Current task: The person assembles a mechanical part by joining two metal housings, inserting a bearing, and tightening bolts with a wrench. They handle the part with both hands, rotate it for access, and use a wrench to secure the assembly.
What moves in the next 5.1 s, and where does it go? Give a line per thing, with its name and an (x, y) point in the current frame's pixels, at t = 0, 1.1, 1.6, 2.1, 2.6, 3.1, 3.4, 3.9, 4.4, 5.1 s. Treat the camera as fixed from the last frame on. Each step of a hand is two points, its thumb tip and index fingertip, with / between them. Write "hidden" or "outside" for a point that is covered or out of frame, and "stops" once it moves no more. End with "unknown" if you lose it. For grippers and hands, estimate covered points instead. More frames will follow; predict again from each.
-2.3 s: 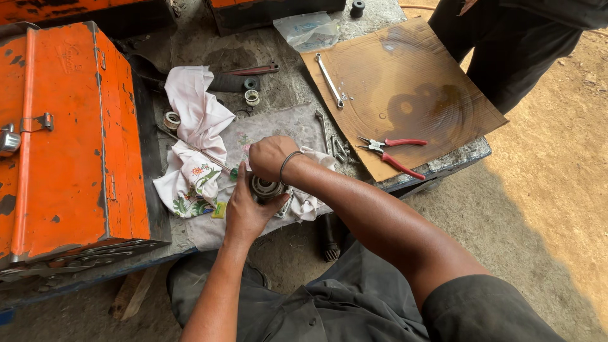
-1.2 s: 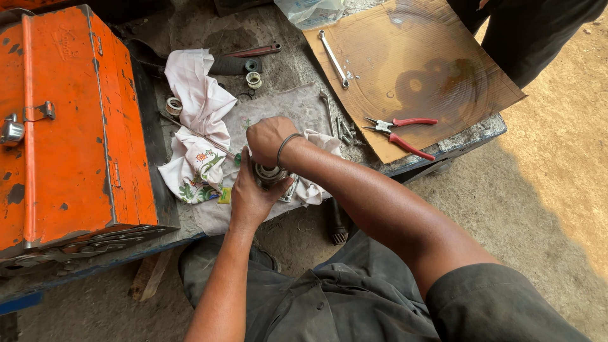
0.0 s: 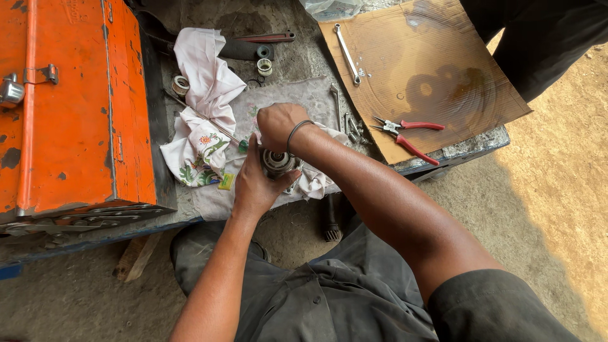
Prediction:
left hand: (300, 175)/(251, 134) (280, 173)/(257, 164) (292, 180)/(284, 178) (286, 180)/(284, 172) (291, 177)/(282, 180) (294, 178)/(283, 177) (295, 176)/(285, 178) stops
right hand: (268, 138)/(274, 133) (280, 118)/(296, 124) (374, 132)/(380, 136) (351, 125)/(356, 124) (320, 124)/(322, 125) (300, 145)/(295, 131) (305, 151)/(300, 140) (296, 146)/(311, 143) (297, 147)/(307, 145) (295, 146)/(311, 151)

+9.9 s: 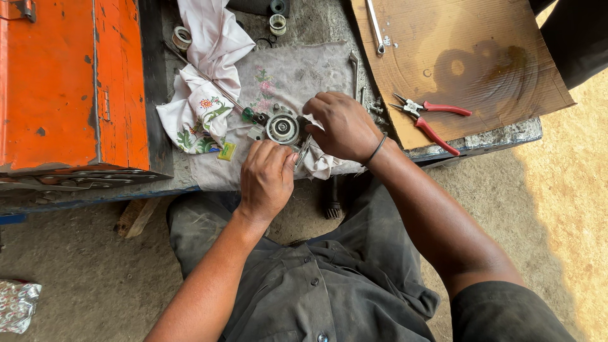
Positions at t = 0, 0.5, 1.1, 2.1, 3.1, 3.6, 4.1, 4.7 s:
left hand: (296, 155)/(289, 154) (294, 158)/(285, 155) (292, 157)/(289, 150) (295, 157)/(286, 152) (290, 156)/(290, 149) (292, 157)/(287, 153) (277, 165)/(271, 159) (260, 166)/(256, 163)
right hand: (307, 129)/(313, 119) (306, 126)/(312, 121) (302, 127)/(315, 120) (310, 123)/(313, 119) (307, 121)/(316, 118) (311, 127)/(314, 122) (330, 113)/(334, 112) (372, 82)/(374, 82)

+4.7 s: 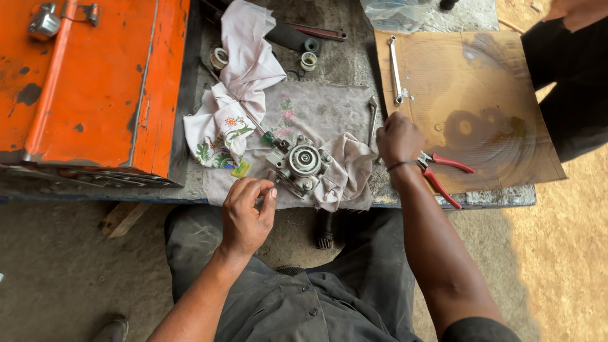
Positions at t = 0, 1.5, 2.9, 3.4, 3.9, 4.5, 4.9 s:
round metal housing assembly with bearing: (302, 163) (285, 174) (284, 177) (287, 174) stops
left hand: (273, 190)/(269, 187) (290, 180)/(278, 155) (272, 193)/(273, 158) stops
right hand: (385, 127)/(386, 127) (291, 163)/(281, 152) (278, 167)/(276, 154) (279, 162)/(288, 150) (283, 163)/(287, 157) (285, 162)/(289, 156) (285, 163)/(287, 150)

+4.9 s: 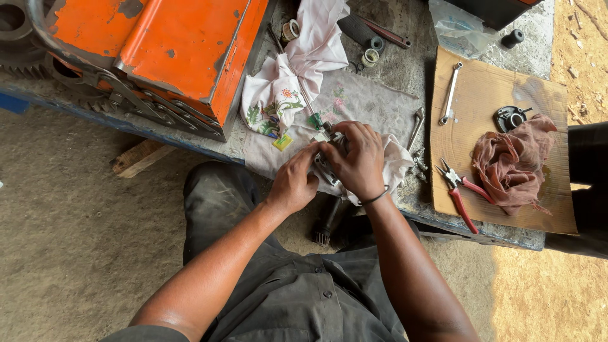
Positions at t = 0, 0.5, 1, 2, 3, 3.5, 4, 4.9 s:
round metal housing assembly with bearing: (328, 160) (327, 163) (328, 162) (342, 155) (337, 155) (339, 157) (337, 157) (350, 153)
left hand: (309, 173)/(319, 142) (309, 174)/(319, 142) (309, 174)/(321, 143) (323, 144)/(332, 139) (328, 144)/(332, 137) (329, 148)/(326, 137) stops
right hand: (329, 148)/(335, 136) (328, 147)/(337, 138) (330, 147)/(337, 141) (350, 127)/(346, 124) (346, 131)/(345, 126) (346, 131)/(345, 127) (344, 132)/(343, 128) (395, 127)/(390, 122)

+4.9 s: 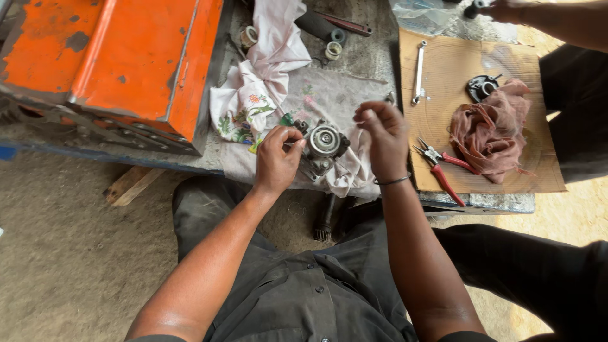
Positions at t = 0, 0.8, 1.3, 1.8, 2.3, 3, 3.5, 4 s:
right hand: (364, 113)/(359, 109) (343, 147)/(347, 146) (340, 130)/(342, 131) (326, 118)/(331, 114) (321, 118)/(332, 121) (312, 117)/(327, 120) (455, 200)/(432, 204) (596, 299)/(555, 280)

